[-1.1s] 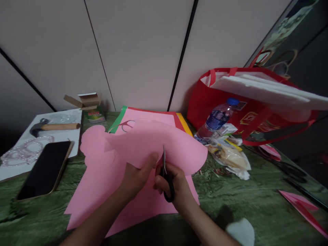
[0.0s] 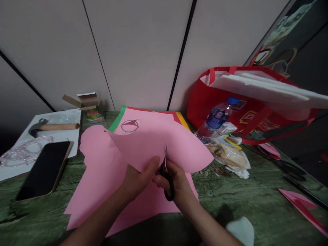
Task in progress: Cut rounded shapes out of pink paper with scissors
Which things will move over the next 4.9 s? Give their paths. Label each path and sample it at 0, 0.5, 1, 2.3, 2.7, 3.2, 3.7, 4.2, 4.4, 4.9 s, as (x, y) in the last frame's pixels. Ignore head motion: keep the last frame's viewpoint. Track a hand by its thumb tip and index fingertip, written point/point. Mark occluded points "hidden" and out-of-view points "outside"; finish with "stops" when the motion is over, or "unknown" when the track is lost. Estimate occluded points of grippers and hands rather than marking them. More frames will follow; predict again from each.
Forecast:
left hand: (157, 158)/(158, 169) (157, 158)/(156, 172) (156, 157)/(155, 172) (157, 157)/(156, 156) (158, 158)/(156, 158) (158, 158)/(158, 157) (159, 158)/(157, 154) (159, 158)/(160, 167) (156, 155)/(154, 164) (159, 157)/(159, 165)

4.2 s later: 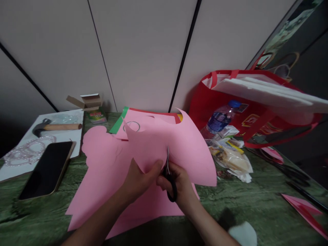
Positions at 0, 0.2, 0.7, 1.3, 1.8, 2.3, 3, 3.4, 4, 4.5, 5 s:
left hand: (162, 160)/(163, 169) (159, 157)/(157, 166) (162, 159)/(162, 167) (162, 159)/(162, 158) (162, 159)/(161, 159) (162, 159)/(161, 159) (161, 159)/(161, 167) (162, 158)/(160, 172) (159, 159)/(159, 172) (157, 159)/(154, 165) (156, 158)/(153, 165)

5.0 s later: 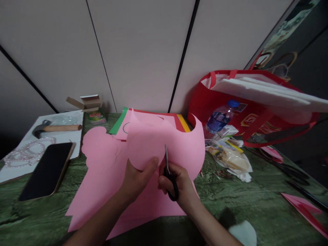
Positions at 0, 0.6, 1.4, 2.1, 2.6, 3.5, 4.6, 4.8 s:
left hand: (155, 158)/(153, 165) (161, 159)/(158, 159) (160, 160)/(159, 159) (159, 158)/(159, 171) (159, 158)/(158, 170) (162, 159)/(161, 160) stops

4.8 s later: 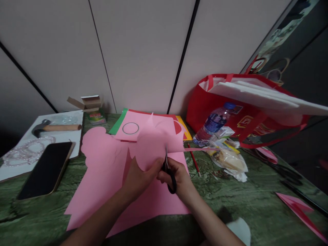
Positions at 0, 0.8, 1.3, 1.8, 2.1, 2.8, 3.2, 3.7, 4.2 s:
left hand: (161, 159)/(160, 160) (158, 157)/(157, 164) (157, 157)/(156, 160) (155, 153)/(152, 162) (156, 154)/(154, 162) (159, 158)/(160, 154) (159, 158)/(159, 154) (158, 158)/(159, 159) (156, 158)/(156, 157)

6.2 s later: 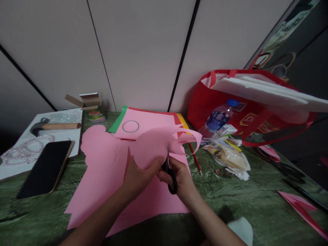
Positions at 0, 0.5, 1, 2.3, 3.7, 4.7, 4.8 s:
left hand: (161, 158)/(159, 150) (161, 158)/(160, 154) (159, 156)/(156, 153) (159, 156)/(158, 164) (159, 159)/(160, 160) (156, 157)/(156, 159) (156, 157)/(153, 162)

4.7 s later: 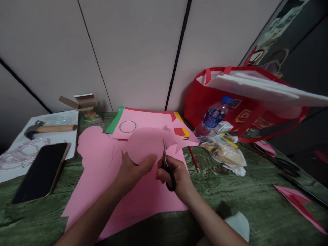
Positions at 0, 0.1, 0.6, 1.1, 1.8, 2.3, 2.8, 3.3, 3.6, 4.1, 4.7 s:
left hand: (152, 156)/(152, 159) (152, 157)/(149, 162) (149, 152)/(141, 164) (156, 157)/(157, 165) (156, 158)/(155, 169) (154, 156)/(147, 171) (155, 156)/(156, 161) (154, 158)/(155, 166) (153, 157)/(151, 166) (156, 156)/(156, 158) (156, 156)/(157, 161)
right hand: (154, 170)/(160, 172) (154, 170)/(160, 172) (154, 170)/(160, 173) (150, 174)/(158, 169) (151, 172)/(158, 171) (151, 171)/(158, 172) (150, 174)/(158, 170) (150, 173)/(158, 169) (150, 173)/(158, 171) (150, 173)/(155, 166) (151, 173)/(157, 165)

